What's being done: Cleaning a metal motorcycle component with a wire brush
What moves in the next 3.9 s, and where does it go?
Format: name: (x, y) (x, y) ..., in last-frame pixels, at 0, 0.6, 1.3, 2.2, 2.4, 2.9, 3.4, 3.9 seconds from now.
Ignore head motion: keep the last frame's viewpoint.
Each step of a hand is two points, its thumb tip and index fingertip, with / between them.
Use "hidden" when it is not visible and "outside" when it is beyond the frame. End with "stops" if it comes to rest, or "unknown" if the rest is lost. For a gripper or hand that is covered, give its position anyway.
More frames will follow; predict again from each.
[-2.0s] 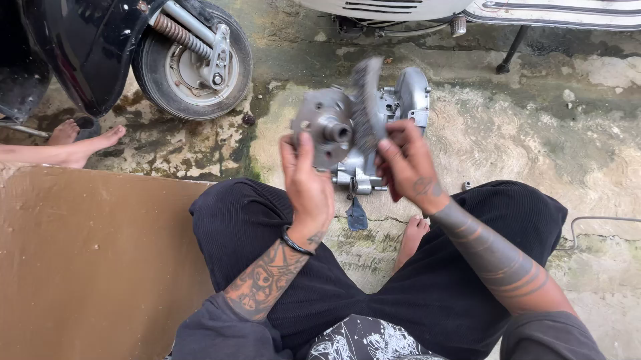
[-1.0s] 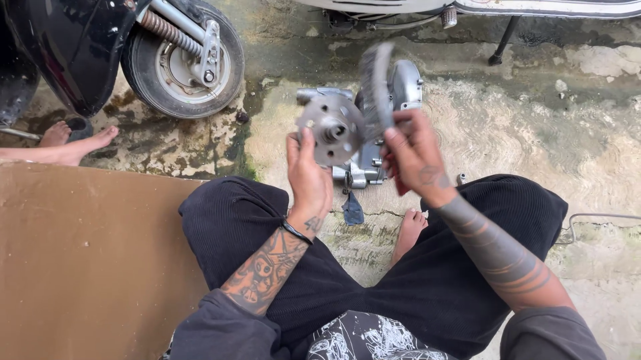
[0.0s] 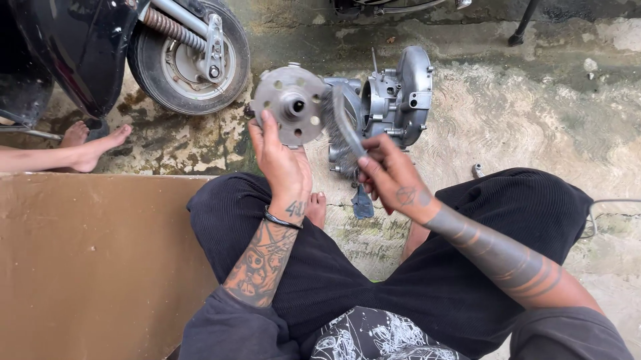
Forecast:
round perforated metal clutch plate: (291, 105) (346, 124) (365, 138) (361, 134) (301, 106) (368, 141) (298, 103) (370, 135)
wire brush with red handle: (351, 138) (454, 73) (403, 86) (412, 81) (371, 120) (410, 81) (369, 136) (424, 78)
left hand: (257, 115)/(265, 117) (326, 123)/(327, 113) (353, 132)/(350, 120) (354, 131)/(355, 127) (286, 109)/(288, 105) (360, 135)/(359, 127) (284, 106)/(282, 98) (360, 132)/(363, 125)
right hand: (362, 160)/(360, 148) (455, 85)/(461, 80) (415, 110)/(415, 96) (424, 111)/(426, 96) (388, 141)/(386, 128) (420, 109)/(421, 94) (390, 155)/(385, 143) (432, 106)/(434, 91)

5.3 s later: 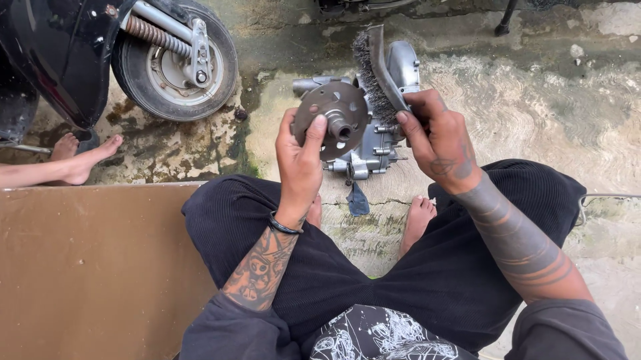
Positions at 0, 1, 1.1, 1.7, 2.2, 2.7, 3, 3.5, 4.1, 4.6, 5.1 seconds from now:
round perforated metal clutch plate: (332, 121) (283, 96) (290, 96) (345, 129) (303, 100) (274, 96) (316, 109) (277, 96) (313, 103) (313, 116) (316, 116)
wire brush with red handle: (389, 90) (361, 123) (365, 118) (388, 90) (368, 116) (357, 128) (375, 108) (364, 130) (412, 80) (387, 96) (390, 88)
left hand: (325, 119)/(324, 113) (270, 100)/(265, 89) (275, 103)/(270, 97) (335, 124)/(336, 117) (291, 98)/(285, 88) (257, 103)/(252, 95) (302, 112)/(304, 105) (256, 97)/(251, 86) (306, 119)/(296, 100) (302, 102)/(294, 100) (299, 117)/(292, 104)
right hand: (404, 113)/(402, 102) (381, 143)/(376, 130) (386, 138)/(382, 126) (404, 113)/(403, 102) (388, 137)/(381, 123) (380, 149)/(375, 137) (394, 129)/(391, 117) (395, 147)/(391, 143) (429, 101)/(425, 93) (411, 120)/(407, 111) (413, 112)/(409, 102)

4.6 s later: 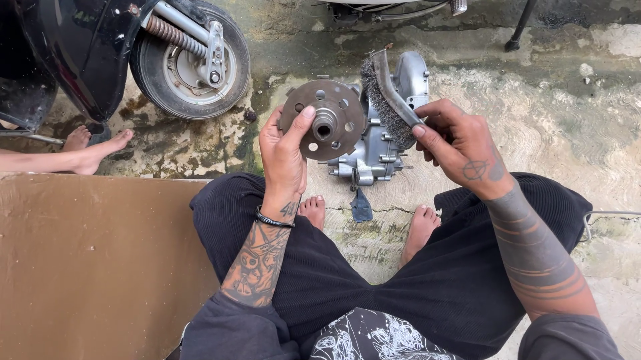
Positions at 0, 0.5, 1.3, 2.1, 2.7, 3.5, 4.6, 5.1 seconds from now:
round perforated metal clutch plate: (322, 119) (325, 120) (319, 113) (318, 108) (312, 109) (277, 103) (361, 144) (305, 111)
wire brush with red handle: (396, 103) (399, 96) (399, 98) (397, 99) (374, 124) (366, 127) (393, 88) (364, 122)
left hand: (313, 105)/(305, 102) (309, 120)/(302, 107) (306, 111)/(301, 105) (307, 111)/(297, 100) (295, 104)/(294, 99) (258, 102)/(253, 97) (351, 136)/(346, 132) (290, 113)/(287, 110)
right hand: (418, 127)/(415, 118) (420, 120)/(417, 110) (419, 124)/(415, 115) (416, 125)/(412, 117) (393, 143)/(389, 135) (387, 145)/(380, 134) (405, 112)/(404, 99) (380, 144)/(377, 130)

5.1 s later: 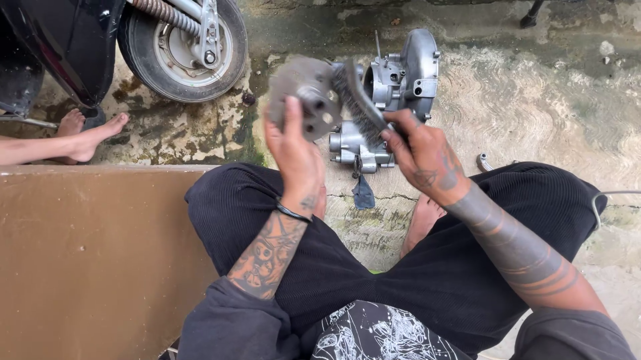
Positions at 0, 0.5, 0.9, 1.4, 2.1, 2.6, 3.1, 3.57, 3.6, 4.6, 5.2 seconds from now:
round perforated metal clutch plate: (306, 98) (292, 93) (365, 135) (280, 90) (280, 92) (331, 109) (348, 107) (346, 113) (346, 112) (363, 131) (365, 132)
wire brush with red handle: (369, 110) (366, 118) (392, 86) (370, 113) (377, 111) (408, 69) (402, 93) (387, 112) (388, 106) (389, 130) (398, 114)
left hand: (289, 101)/(285, 97) (270, 94)/(266, 89) (353, 126)/(351, 122) (256, 94)/(250, 88) (260, 92)/(254, 88) (317, 110)/(312, 98) (338, 105)/(336, 93) (329, 105)/(337, 97) (329, 105)/(338, 97) (323, 107)/(358, 105) (326, 110)/(359, 109)
right hand: (386, 134)/(383, 119) (390, 139)/(383, 126) (408, 109)/(404, 97) (394, 134)/(386, 122) (397, 131)/(392, 120) (425, 96)/(422, 82) (419, 106)/(410, 86) (419, 112)/(404, 105) (417, 112)/(403, 106) (407, 123)/(407, 118) (420, 109)/(428, 105)

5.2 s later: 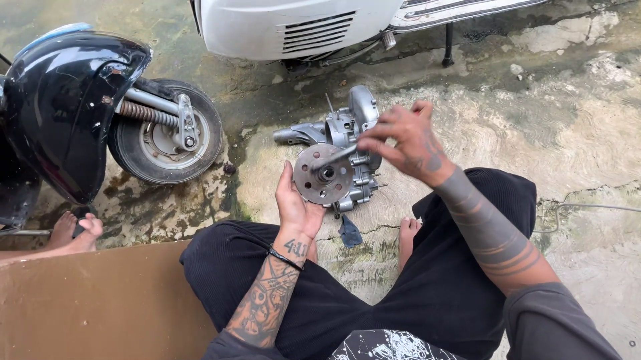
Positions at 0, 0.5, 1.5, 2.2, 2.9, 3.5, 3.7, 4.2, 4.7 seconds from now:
round perforated metal clutch plate: (324, 173) (321, 171) (314, 168) (318, 166) (323, 167) (322, 171) (320, 172) (323, 167) (340, 157)
wire brush with red handle: (343, 153) (339, 159) (341, 152) (384, 102) (376, 102) (376, 106) (377, 97) (342, 119) (366, 105)
left hand: (287, 163)/(315, 157) (285, 161)/(311, 153) (280, 159)/(305, 151) (289, 161)/(304, 147) (319, 175)/(307, 158) (315, 175)/(301, 158) (317, 174)/(300, 159) (326, 172)/(303, 157) (340, 168)/(316, 151)
right hand: (357, 146)/(365, 141) (348, 155)/(355, 150) (353, 144)/(360, 138) (397, 96)/(400, 106) (389, 97)/(393, 109) (388, 100)/(391, 109) (394, 97)/(382, 103) (350, 156)/(347, 143) (358, 142)/(362, 127)

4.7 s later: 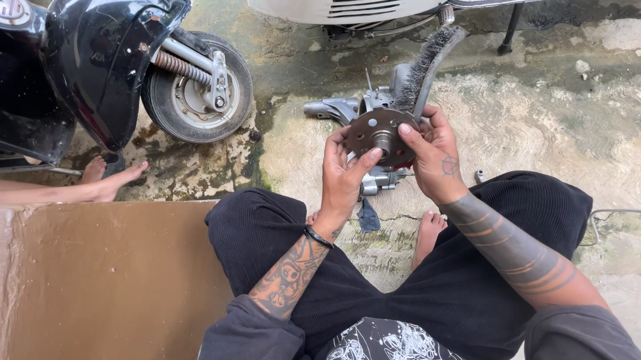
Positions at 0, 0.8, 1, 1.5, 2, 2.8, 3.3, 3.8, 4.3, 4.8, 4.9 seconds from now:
round perforated metal clutch plate: (381, 139) (360, 160) (341, 139) (341, 142) (340, 147) (350, 158) (349, 154) (346, 150) (342, 152) stops
wire brush with red handle: (419, 86) (362, 151) (358, 158) (378, 128) (367, 169) (371, 156) (364, 176) (384, 140) (381, 146) (366, 182) (381, 151)
left hand: (381, 152)/(356, 130) (344, 149)/(351, 148) (349, 146)/(350, 151) (330, 146)/(336, 145) (318, 151)/(323, 139) (294, 164)/(299, 155) (294, 167)/(300, 159) (299, 168)/(305, 160) (300, 169)/(307, 162) (305, 171)/(312, 165) (306, 173)/(313, 168)
right hand: (402, 125)/(410, 110) (362, 183)/(370, 142) (379, 163)/(370, 142) (404, 135)/(399, 125) (382, 165)/(384, 154) (384, 151)/(390, 143) (373, 171)/(380, 162) (396, 137)/(403, 127) (399, 139)/(403, 129) (380, 173)/(385, 164) (396, 144)/(403, 134)

